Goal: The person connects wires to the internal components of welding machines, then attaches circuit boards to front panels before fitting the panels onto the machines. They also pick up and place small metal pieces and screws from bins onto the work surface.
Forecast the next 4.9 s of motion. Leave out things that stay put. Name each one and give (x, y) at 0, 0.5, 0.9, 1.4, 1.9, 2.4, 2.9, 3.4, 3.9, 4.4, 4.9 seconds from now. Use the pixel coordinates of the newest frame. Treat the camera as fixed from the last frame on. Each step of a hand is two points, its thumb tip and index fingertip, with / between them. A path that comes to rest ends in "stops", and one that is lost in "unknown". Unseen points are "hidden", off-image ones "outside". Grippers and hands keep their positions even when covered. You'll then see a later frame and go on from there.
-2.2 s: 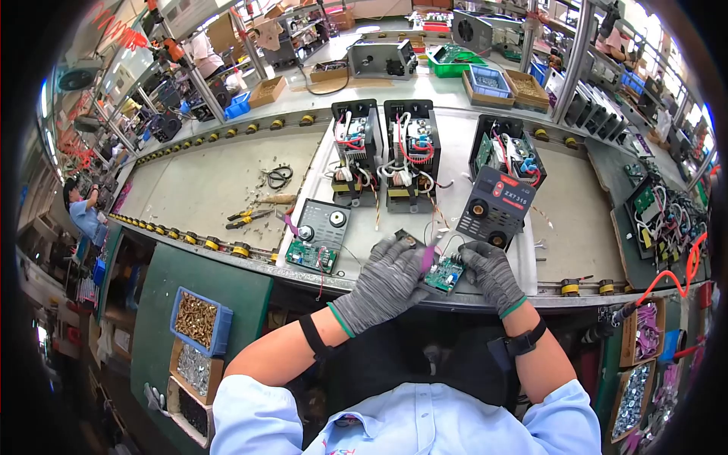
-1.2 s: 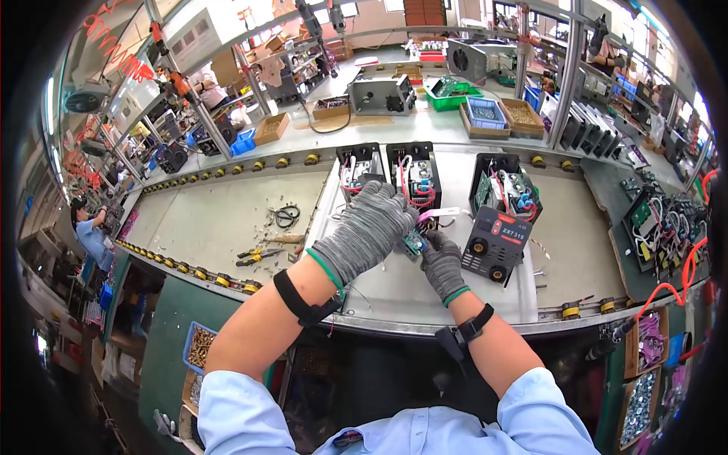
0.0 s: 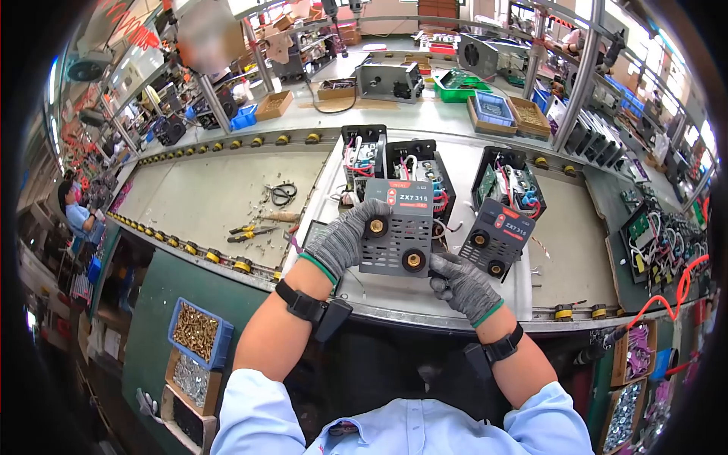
gray ZX7 315 front panel with circuit board: (397, 227) (402, 238) (405, 239) (407, 241) (405, 240) (403, 240) stops
left hand: (388, 208)/(394, 212) (389, 223)/(396, 225) (393, 227)/(399, 228) (396, 226)/(400, 227) (392, 225)/(395, 228) (389, 226)/(397, 230) (383, 224)/(400, 229) stops

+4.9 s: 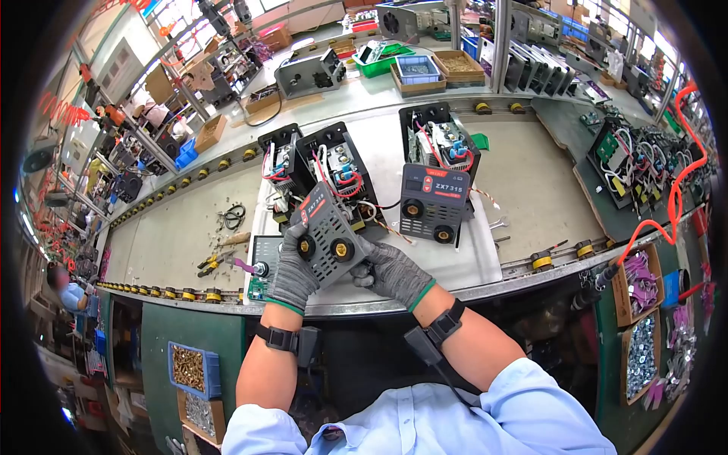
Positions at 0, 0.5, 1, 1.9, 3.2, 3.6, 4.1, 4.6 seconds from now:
gray ZX7 315 front panel with circuit board: (326, 234) (326, 238) (312, 242) (313, 243) (334, 239) (360, 215) (354, 219) (354, 219)
open black welding machine chassis with wiring: (336, 172) (336, 172) (336, 172) (336, 172) (337, 174) (363, 153) stops
left hand: (303, 223)/(329, 217) (305, 230)/(330, 224) (308, 266)/(310, 255) (309, 217)/(308, 213) (338, 272)/(324, 249) (352, 245)/(346, 221) (265, 294)/(269, 285) (282, 307)/(284, 303)
right hand: (363, 236)/(350, 246) (367, 238)/(357, 244) (354, 229)/(341, 206) (354, 234)/(340, 208) (343, 143)/(357, 138) (381, 125)/(391, 120) (322, 285)/(319, 282) (325, 308)/(327, 299)

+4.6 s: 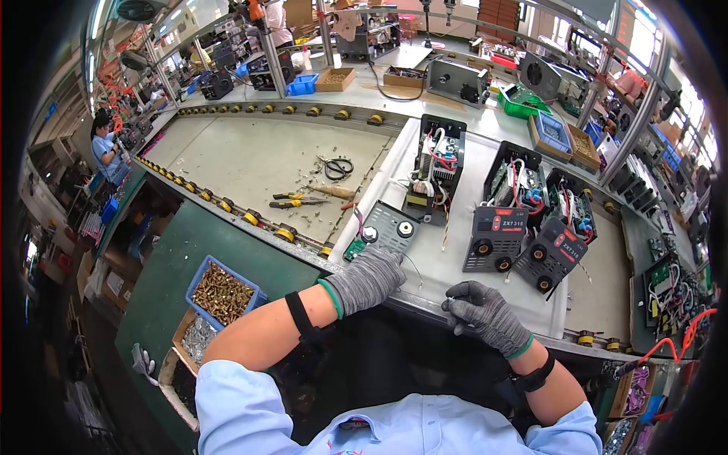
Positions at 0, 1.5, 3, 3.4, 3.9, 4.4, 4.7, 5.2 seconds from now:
gray ZX7 315 front panel with circuit board: (382, 237) (390, 253) (412, 271) (395, 279) (347, 156) (377, 177) (393, 161) (398, 177)
left hand: (386, 284)/(388, 280) (422, 284)/(419, 277) (413, 308)/(410, 263) (386, 287)/(396, 271) (318, 152)/(344, 137) (363, 155)/(379, 157) (390, 150)/(392, 145) (393, 181)/(393, 164)
right hand: (454, 305)/(449, 296) (438, 272)/(431, 275) (463, 282)/(461, 277) (444, 282)/(440, 280) (405, 149)/(401, 152) (434, 179)/(433, 181) (438, 187)/(433, 187) (434, 199)/(426, 198)

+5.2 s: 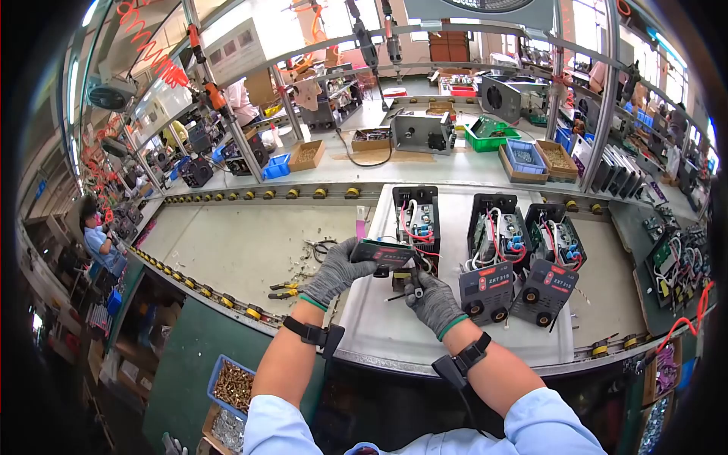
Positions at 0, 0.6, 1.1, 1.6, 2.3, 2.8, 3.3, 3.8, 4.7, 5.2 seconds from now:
gray ZX7 315 front panel with circuit board: (382, 255) (381, 265) (381, 265) (381, 272) (383, 300) (385, 304) (396, 303) stops
left hand: (376, 267)/(373, 249) (377, 259)/(376, 257) (372, 251)/(377, 255) (371, 257)/(378, 260) (368, 288)/(377, 290) (375, 292)/(380, 296) (379, 292)/(389, 301) (381, 290)/(390, 298) (382, 286)/(392, 291) (381, 288)/(389, 292)
right hand: (419, 271)/(412, 272) (420, 282)/(412, 286) (419, 284)/(414, 289) (410, 287)/(412, 293) (411, 319)/(405, 324) (421, 317)/(406, 321) (428, 321)/(416, 317) (421, 310)/(406, 320) (433, 314)/(414, 325) (424, 311)/(418, 317)

